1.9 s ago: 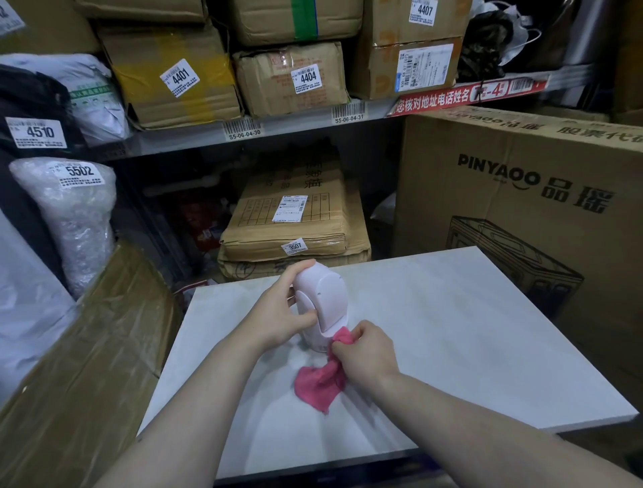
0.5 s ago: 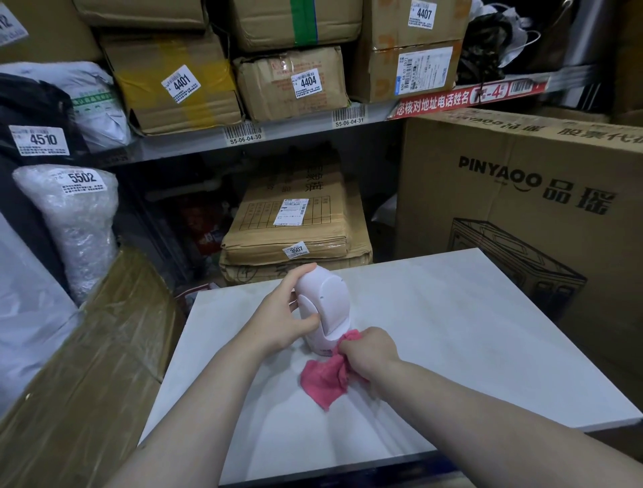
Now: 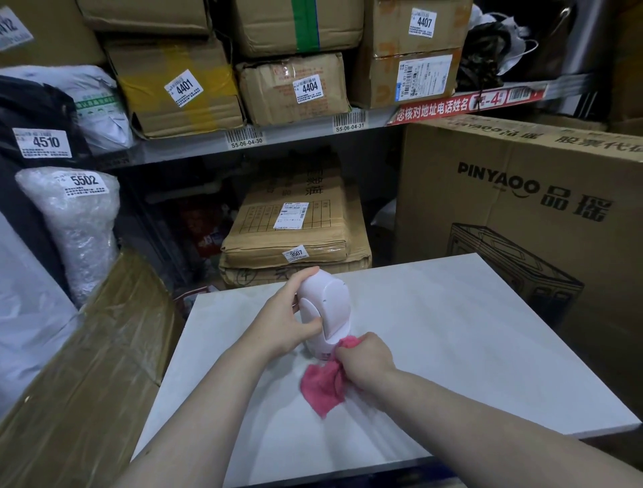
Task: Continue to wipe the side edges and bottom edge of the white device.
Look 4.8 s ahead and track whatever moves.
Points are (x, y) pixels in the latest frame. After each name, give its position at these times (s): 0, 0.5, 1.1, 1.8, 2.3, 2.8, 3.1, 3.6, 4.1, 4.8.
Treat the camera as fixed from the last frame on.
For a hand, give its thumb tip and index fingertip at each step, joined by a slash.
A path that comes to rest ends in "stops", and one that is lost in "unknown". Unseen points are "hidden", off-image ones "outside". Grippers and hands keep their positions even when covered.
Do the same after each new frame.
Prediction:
white handheld device: (325, 312) (326, 311) (325, 311) (317, 315) (313, 316) (315, 318) (321, 316) (312, 318) (319, 316) (311, 318)
pink cloth: (325, 381) (344, 360) (350, 343) (344, 316) (333, 312) (326, 324) (349, 303) (321, 333) (345, 328) (325, 326)
left hand: (318, 323)/(320, 269) (333, 318)/(319, 270) (342, 316)/(315, 276) (304, 292)/(314, 273) (303, 298)/(311, 274) (310, 310)/(311, 274) (311, 310)/(314, 271) (306, 315)/(314, 272) (311, 314)/(314, 272) (299, 288)/(314, 275)
right hand: (339, 350)/(344, 356) (353, 327)/(356, 324) (361, 317)/(344, 315) (342, 283)/(340, 278) (328, 285)/(320, 279) (320, 302)/(306, 282) (342, 277)/(335, 276) (314, 304)/(303, 295) (347, 288)/(349, 290) (317, 315)/(307, 302)

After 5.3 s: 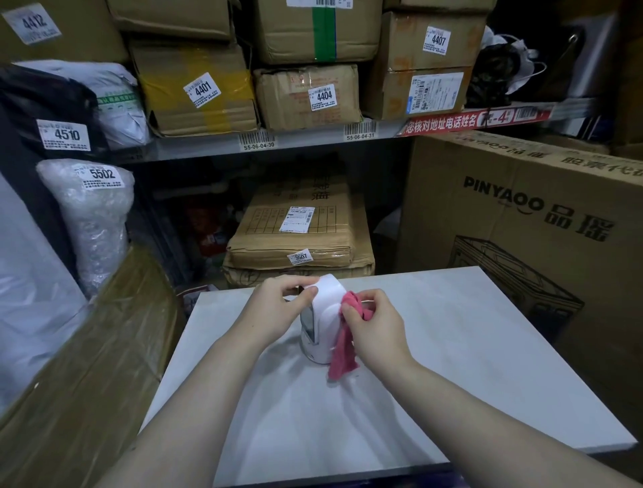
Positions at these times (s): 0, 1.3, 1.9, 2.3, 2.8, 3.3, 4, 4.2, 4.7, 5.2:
pink cloth: (345, 340) (338, 318) (350, 338) (331, 347) (336, 346) (343, 346) (336, 354) (347, 350) (333, 356) (345, 353)
right hand: (348, 300)/(353, 300) (329, 315)/(330, 310) (352, 297)/(353, 296) (330, 310)/(337, 315) (335, 307)/(341, 315) (344, 306)/(348, 310) (337, 316)/(342, 320) (356, 305)/(353, 303) (330, 334)/(339, 332) (350, 322)/(356, 319)

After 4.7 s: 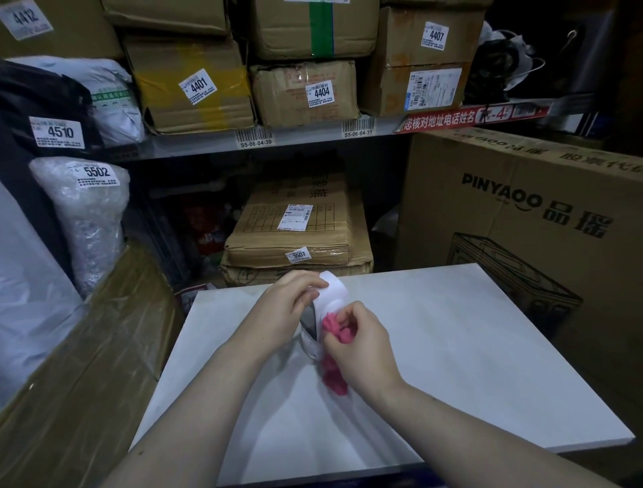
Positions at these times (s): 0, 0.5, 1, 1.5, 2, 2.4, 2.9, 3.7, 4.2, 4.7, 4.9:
pink cloth: (332, 354) (344, 352) (327, 359) (341, 358) (335, 362) (328, 366) (341, 362) (327, 368) (337, 370) (323, 376) (333, 373)
right hand: (329, 332)/(337, 330) (349, 320)/(355, 317) (326, 343)/(337, 339) (346, 333)/(353, 329) (340, 338)/(347, 335) (328, 339)/(339, 342) (352, 325)/(352, 319) (334, 347)/(340, 346) (349, 340)/(353, 334) (325, 350)/(337, 350) (347, 344)/(351, 338)

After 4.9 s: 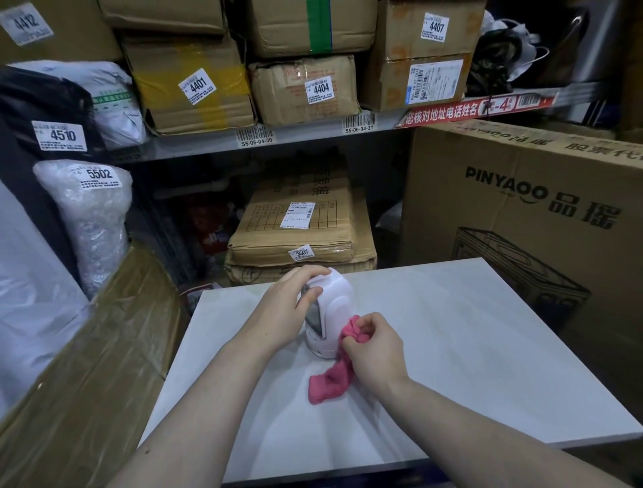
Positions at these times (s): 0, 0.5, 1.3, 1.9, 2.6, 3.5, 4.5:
pink cloth: (338, 369) (323, 382) (329, 383) (316, 394) (327, 389) (335, 382) (364, 348)
left hand: (317, 287)/(330, 274) (316, 287)/(328, 273) (317, 288)/(329, 272) (315, 288)/(328, 271) (316, 286)/(327, 269) (317, 290)/(328, 274) (334, 289)/(317, 285)
right hand: (351, 340)/(355, 335) (330, 347)/(340, 348) (354, 341)/(355, 339) (335, 349)/(346, 355) (352, 345)/(354, 348) (359, 344)/(362, 343) (373, 320)/(362, 315)

